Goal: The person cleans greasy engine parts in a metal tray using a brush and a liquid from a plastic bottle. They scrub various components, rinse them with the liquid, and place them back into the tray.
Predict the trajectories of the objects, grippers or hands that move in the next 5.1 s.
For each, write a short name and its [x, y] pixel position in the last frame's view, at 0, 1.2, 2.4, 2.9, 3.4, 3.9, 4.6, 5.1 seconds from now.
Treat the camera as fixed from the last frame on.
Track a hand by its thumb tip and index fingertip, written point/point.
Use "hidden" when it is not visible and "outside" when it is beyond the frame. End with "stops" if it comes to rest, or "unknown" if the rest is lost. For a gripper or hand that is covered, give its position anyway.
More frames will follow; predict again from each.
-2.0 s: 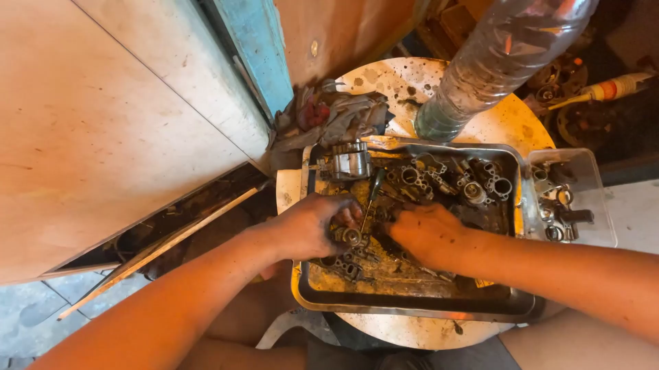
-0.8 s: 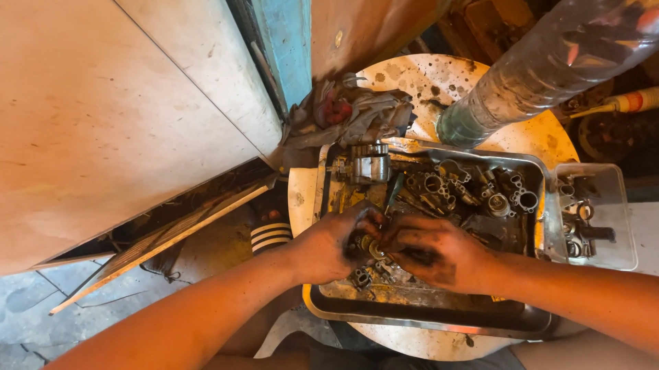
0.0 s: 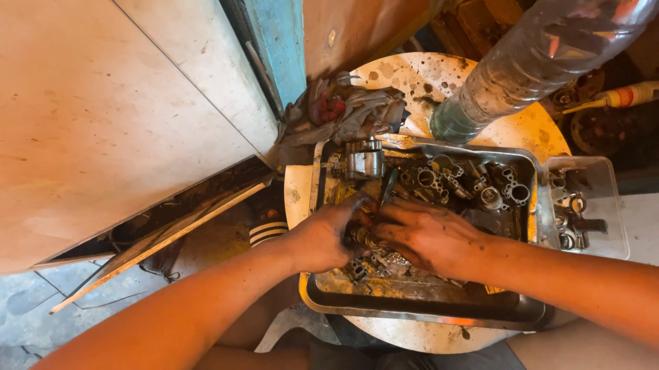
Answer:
greasy metal carburetor body: [359, 243] [372, 257] [377, 261] [379, 254] [381, 256] [378, 244] stops
long screwdriver with greasy handle: hidden hidden [502, 260] [458, 221] [551, 219] [495, 227] [486, 234] [461, 243]
left hand: [370, 252]/[378, 203] [374, 277]/[365, 226] [395, 262]/[381, 247] [390, 260]/[386, 247] [388, 254]/[392, 247] [386, 259]/[390, 229] [384, 246]/[385, 232] [383, 245]/[389, 237]
right hand: [395, 244]/[379, 238] [402, 251]/[414, 226] [549, 241]/[542, 222] [491, 245]/[499, 241] [574, 242]/[554, 190] [526, 239]/[521, 209] [514, 248]/[502, 225] [468, 280]/[423, 239]

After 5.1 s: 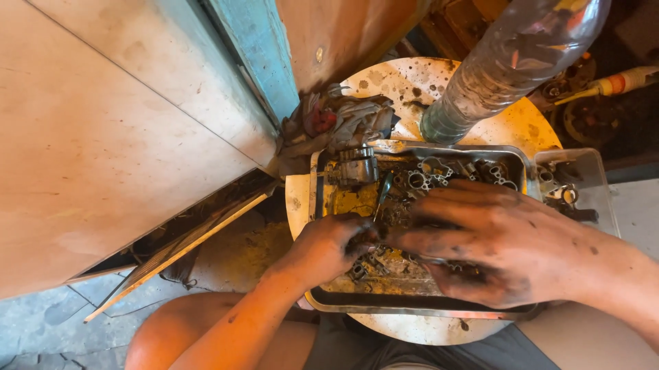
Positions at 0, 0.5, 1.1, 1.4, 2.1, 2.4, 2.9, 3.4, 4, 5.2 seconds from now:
long screwdriver with greasy handle: [432, 247] [424, 237] [416, 239] [411, 239] [408, 234] [410, 241] [407, 235] [401, 233] [403, 237] [413, 233]
left hand: [371, 249]/[376, 241] [363, 248]/[368, 248] [370, 249]/[371, 242] [377, 253]/[378, 232] [367, 252]/[373, 242] [364, 256]/[380, 230] [361, 253]/[370, 241] [362, 253]/[369, 239] [352, 254]/[363, 245] [366, 258]/[380, 240]
right hand: [438, 280]/[395, 245] [425, 253]/[376, 247] [416, 279]/[384, 230] [411, 267]/[403, 219] [417, 268]/[405, 241] [419, 273]/[404, 237] [471, 248]/[395, 246] [432, 272]/[408, 255] [429, 273]/[398, 256] [410, 261]/[414, 225]

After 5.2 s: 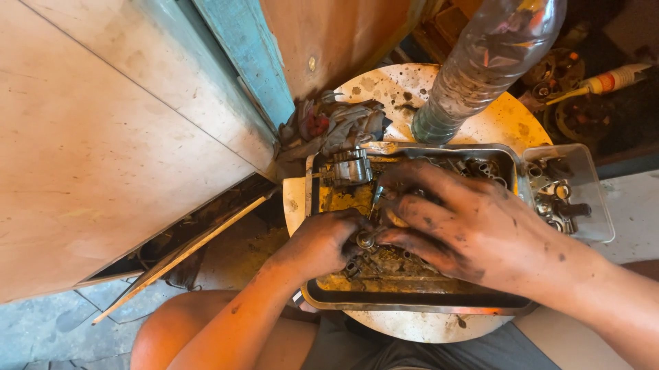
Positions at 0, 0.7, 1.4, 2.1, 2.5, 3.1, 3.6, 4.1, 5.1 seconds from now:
greasy metal carburetor body: [362, 246] [363, 250] [369, 243] [349, 255] [342, 258] [367, 257] [377, 237] [378, 238] [377, 263]
long screwdriver with greasy handle: [391, 219] [384, 223] [404, 223] [444, 257] [445, 301] [458, 278] [496, 288] [497, 288] [478, 258]
left hand: [358, 253]/[371, 235] [354, 254]/[375, 237] [366, 254]/[369, 241] [307, 278]/[336, 224] [329, 298]/[329, 248] [390, 296]/[360, 246] [395, 272]/[374, 244] [397, 268]/[380, 241] [401, 285]/[397, 263]
right hand: [387, 242]/[389, 209] [389, 245]/[374, 197] [386, 237]/[394, 199] [462, 271]/[458, 235] [450, 322]/[462, 299] [489, 280]/[489, 285] [525, 296]/[526, 307] [529, 298]/[532, 308] [519, 274]/[515, 273]

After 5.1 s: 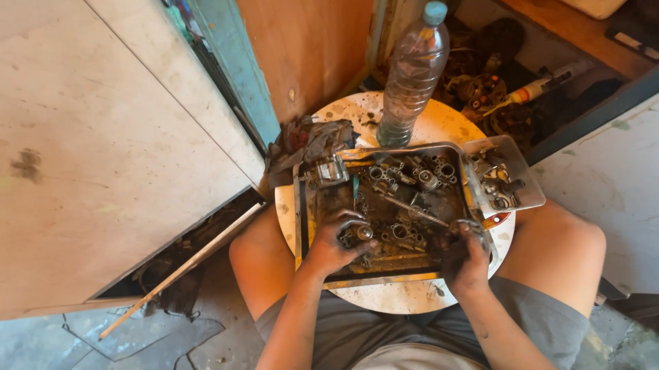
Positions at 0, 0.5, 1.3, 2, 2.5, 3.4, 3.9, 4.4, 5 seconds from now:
long screwdriver with greasy handle: [435, 220] [443, 222] [422, 210] [408, 211] [381, 214] [400, 215] [425, 252] [443, 249] [424, 272]
left hand: [375, 243]/[369, 224] [309, 220]/[330, 220] [345, 208]/[366, 212] [341, 214]/[365, 216] [358, 235]/[363, 220] [379, 239]/[362, 215] [374, 251]/[329, 225] [361, 248]/[338, 214] [356, 268]/[366, 220]
right hand: [465, 225]/[463, 226] [478, 224]/[469, 228] [426, 206]/[428, 201] [400, 207]/[406, 200] [383, 216]/[370, 190] [411, 218]/[416, 193] [444, 275]/[435, 246] [455, 265]/[451, 265] [425, 281]/[417, 266]

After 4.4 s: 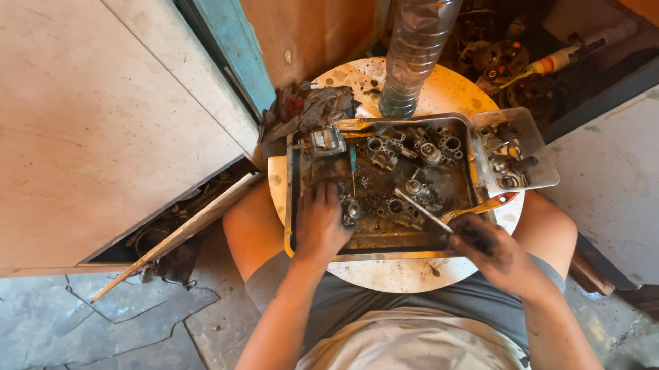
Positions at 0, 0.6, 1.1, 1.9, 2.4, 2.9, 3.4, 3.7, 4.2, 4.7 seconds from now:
greasy metal carburetor body: [348, 210] [355, 221] [354, 221] [354, 220] [353, 217] [350, 216] [352, 215] [352, 215] [354, 217] [351, 213]
long screwdriver with greasy handle: [441, 223] [419, 248] [415, 242] [410, 239] [412, 233] [413, 227] [416, 227] [415, 228] [418, 235] [410, 226]
left hand: [353, 221]/[330, 183] [349, 242]/[361, 191] [335, 223]/[355, 193] [335, 225]/[354, 193] [333, 226]/[347, 189] [334, 224]/[344, 185] [335, 224]/[347, 186] [335, 226]/[348, 185] [337, 226]/[351, 187] [336, 225]/[346, 181]
right hand: [453, 241]/[448, 241] [419, 256]/[412, 242] [425, 254]/[415, 249] [419, 250]/[409, 246] [432, 248]/[417, 237] [433, 242]/[423, 231] [433, 242]/[428, 235] [434, 241]/[428, 237] [419, 234]/[414, 236] [429, 239]/[419, 231]

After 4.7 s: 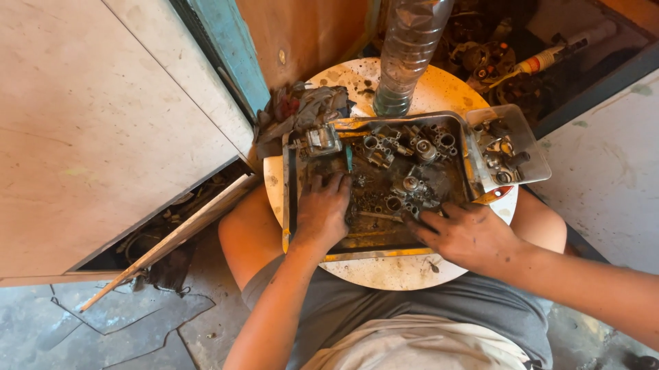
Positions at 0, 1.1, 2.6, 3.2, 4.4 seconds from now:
right hand: [431, 234]/[421, 226] [437, 222]/[426, 219] [420, 229]/[418, 234] [430, 225]/[422, 220] [429, 219]/[423, 215]

